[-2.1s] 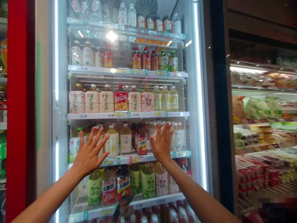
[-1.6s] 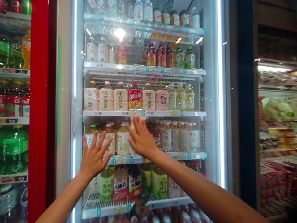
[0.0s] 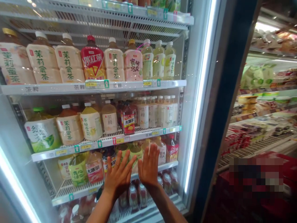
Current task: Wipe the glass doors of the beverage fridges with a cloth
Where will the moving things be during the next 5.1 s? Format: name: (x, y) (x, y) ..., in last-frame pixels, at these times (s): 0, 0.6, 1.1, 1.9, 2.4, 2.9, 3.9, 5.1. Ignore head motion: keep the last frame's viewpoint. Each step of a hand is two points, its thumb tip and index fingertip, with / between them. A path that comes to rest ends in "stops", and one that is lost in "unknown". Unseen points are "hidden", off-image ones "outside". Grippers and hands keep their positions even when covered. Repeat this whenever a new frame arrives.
white wiping cloth: (149, 157) (152, 174) (173, 155) (154, 148) (144, 152) (117, 157) (111, 128) (108, 150)
left hand: (132, 167)/(136, 156) (132, 166)/(136, 156) (132, 166)/(136, 156) (132, 168)/(135, 157) (124, 173)/(129, 160) (90, 159)/(87, 146) (88, 160)/(85, 148) (88, 160)/(85, 148)
right hand: (140, 162)/(146, 152) (148, 163)/(155, 154) (166, 156)/(177, 147) (144, 159)/(151, 150) (135, 157)/(137, 146) (115, 161)/(103, 152) (108, 147)/(95, 136) (112, 151)/(97, 143)

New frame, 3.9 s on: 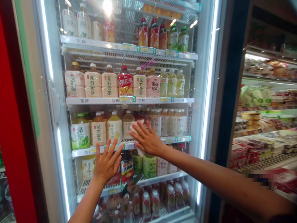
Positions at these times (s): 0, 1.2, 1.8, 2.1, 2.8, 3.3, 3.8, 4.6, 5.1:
white wiping cloth: (140, 132) (138, 150) (159, 138) (174, 143) (147, 144) (139, 150) (140, 145) (139, 154) (149, 161)
right hand: (136, 148)/(129, 137) (140, 151)/(131, 143) (151, 155)/(146, 143) (166, 155)/(162, 146) (140, 154)/(142, 141) (131, 158)/(136, 146) (132, 154)/(136, 141) (132, 161)/(135, 149) (144, 165)/(149, 154)

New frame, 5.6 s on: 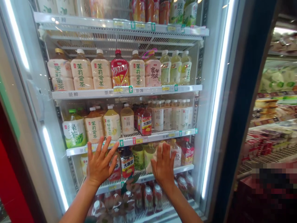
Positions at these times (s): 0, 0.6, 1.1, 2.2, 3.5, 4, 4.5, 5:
white wiping cloth: (160, 157) (149, 145) (166, 149) (178, 162) (188, 162) (177, 161) (148, 151) (130, 128)
right hand: (150, 157)/(156, 146) (142, 148)/(150, 136) (155, 151)/(164, 140) (170, 156)/(178, 146) (177, 163)/(187, 154) (174, 158)/(184, 149) (144, 147)/(143, 133) (126, 135)/(115, 122)

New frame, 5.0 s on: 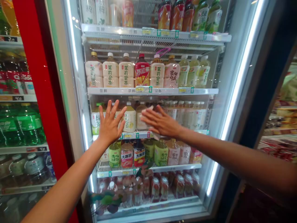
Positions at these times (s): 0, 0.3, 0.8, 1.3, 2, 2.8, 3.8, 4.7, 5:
white wiping cloth: (151, 121) (145, 110) (140, 121) (141, 129) (150, 96) (136, 88) (179, 107) (214, 111) (214, 106)
left hand: (123, 121)/(126, 107) (123, 122)/(125, 108) (123, 122)/(125, 108) (123, 122)/(126, 108) (122, 121)/(125, 108) (119, 123)/(123, 110) (125, 128)/(127, 116) (185, 116)/(195, 104) (181, 115)/(193, 103)
right hand: (147, 126)/(140, 115) (144, 117)/(140, 100) (138, 126)/(132, 109) (139, 139)/(130, 126) (141, 108)/(139, 88) (127, 100)/(123, 78) (164, 122)/(168, 103) (200, 116)/(219, 98) (199, 108)/(224, 93)

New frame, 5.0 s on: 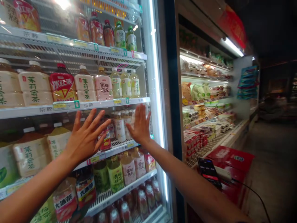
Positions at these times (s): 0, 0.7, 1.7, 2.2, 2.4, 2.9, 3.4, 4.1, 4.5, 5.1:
white wiping cloth: (138, 120) (92, 180) (70, 208) (66, 134) (19, 122) outside outside outside outside outside
left hand: (108, 137)/(114, 121) (41, 181)/(32, 163) (38, 195)/(27, 180) (22, 182)/(11, 160) outside outside outside outside outside outside
right hand: (128, 123)/(142, 107) (73, 185)/(86, 157) (58, 218)/(62, 192) (44, 171)/(51, 140) (22, 138)/(10, 109) outside outside outside outside (117, 3)/outside

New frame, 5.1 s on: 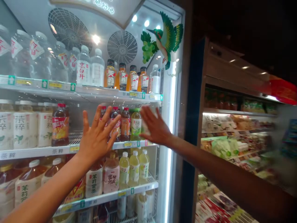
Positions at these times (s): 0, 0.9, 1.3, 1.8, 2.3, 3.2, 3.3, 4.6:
white wiping cloth: (147, 123) (61, 73) outside outside (31, 108) (78, 171) (106, 182) (119, 183)
left hand: (116, 131)/(121, 114) (1, 111)/outside outside outside outside (64, 179)/(56, 163) (76, 182)/(73, 165) (100, 182)/(103, 170)
right hand: (138, 133)/(142, 109) (39, 95)/(48, 57) outside outside (17, 129)/(18, 99) (77, 173)/(82, 156) (104, 178)/(108, 163) (115, 188)/(114, 174)

